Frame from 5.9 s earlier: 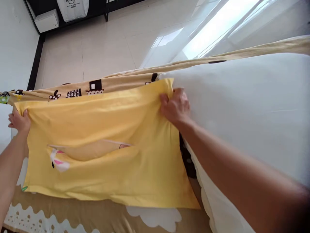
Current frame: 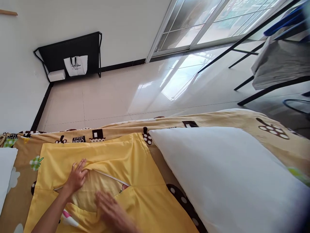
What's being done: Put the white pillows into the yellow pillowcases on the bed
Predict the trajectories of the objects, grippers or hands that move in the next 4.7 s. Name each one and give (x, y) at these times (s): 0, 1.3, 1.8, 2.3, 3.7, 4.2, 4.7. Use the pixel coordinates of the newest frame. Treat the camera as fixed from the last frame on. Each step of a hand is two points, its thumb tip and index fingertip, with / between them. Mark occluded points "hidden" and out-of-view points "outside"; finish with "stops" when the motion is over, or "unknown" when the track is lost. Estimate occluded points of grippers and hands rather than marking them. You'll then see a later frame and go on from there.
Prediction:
yellow pillowcase: (94, 184) (88, 187) stops
white pillow with navy side stripe: (228, 181) (228, 181) (244, 203) outside (149, 219) outside (197, 229)

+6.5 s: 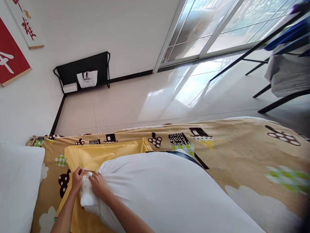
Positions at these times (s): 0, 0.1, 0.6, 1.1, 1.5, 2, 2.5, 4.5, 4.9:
yellow pillowcase: (85, 162) (85, 162) (85, 166) (83, 164) (84, 159) (88, 161) (87, 164) (83, 179) (89, 185)
white pillow with navy side stripe: (165, 197) (163, 197) (164, 198) (158, 192) (155, 185) (160, 193) (165, 193) (162, 196) (171, 198)
left hand: (84, 169)/(83, 174) (86, 170)/(84, 175) (88, 176)/(89, 178) (88, 171)/(89, 172) (91, 165)/(91, 170) (90, 169)/(91, 166) (91, 167)/(92, 168) (96, 216)/(98, 217) (109, 225)/outside
right hand: (94, 180)/(91, 180) (92, 180)/(89, 180) (93, 188)/(89, 172) (98, 195)/(91, 179) (98, 189)/(92, 171) (96, 198)/(91, 176) (102, 205)/(95, 203) (111, 214)/(98, 194) (108, 205)/(96, 186)

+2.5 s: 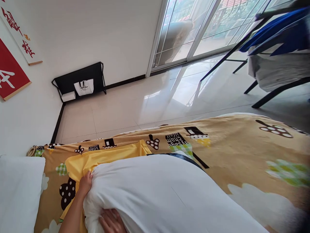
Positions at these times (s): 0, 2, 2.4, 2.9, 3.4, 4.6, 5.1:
yellow pillowcase: (81, 168) (82, 190) (86, 198) (84, 179) (85, 188) (96, 181) (93, 188)
white pillow with navy side stripe: (165, 197) (161, 200) (172, 202) (167, 202) (165, 201) (165, 192) (158, 199)
left hand: (91, 174)/(92, 176) (98, 227)/(101, 230) outside (93, 183)/(96, 181) (96, 180)/(98, 182) (118, 170)/(119, 174) (78, 205)/(74, 202)
right hand: (103, 215)/(96, 213) (111, 223)/(98, 202) (109, 215)/(96, 194) (103, 186)/(104, 170) (104, 187)/(100, 183) (115, 173)/(111, 175) (186, 177)/(197, 176)

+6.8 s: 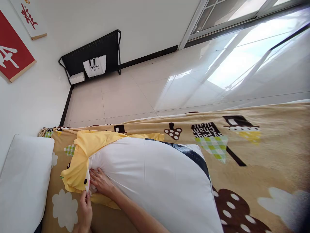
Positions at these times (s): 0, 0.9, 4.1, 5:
white pillow with navy side stripe: (153, 183) (156, 183) (110, 167) (74, 174)
left hand: (90, 193)/(91, 196) (93, 188)/(94, 190) (59, 183)/(63, 146) (40, 158)/(41, 148)
right hand: (92, 183)/(88, 180) (99, 181)/(92, 180) (63, 170)/(65, 157) (111, 102)/(121, 107)

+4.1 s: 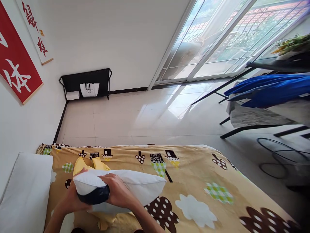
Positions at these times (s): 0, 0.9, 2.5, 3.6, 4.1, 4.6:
yellow pillowcase: (90, 166) (90, 166) hidden (102, 178) (109, 180) (109, 181)
white pillow with navy side stripe: (116, 191) (107, 197) (114, 217) (121, 227) outside hidden
left hand: (86, 199)/(82, 173) (81, 186)/(74, 177) unknown
right hand: (99, 194)/(97, 186) (125, 175)/(125, 169) (131, 216)/(111, 192) (117, 202)/(110, 198) (105, 208)/(99, 197) unknown

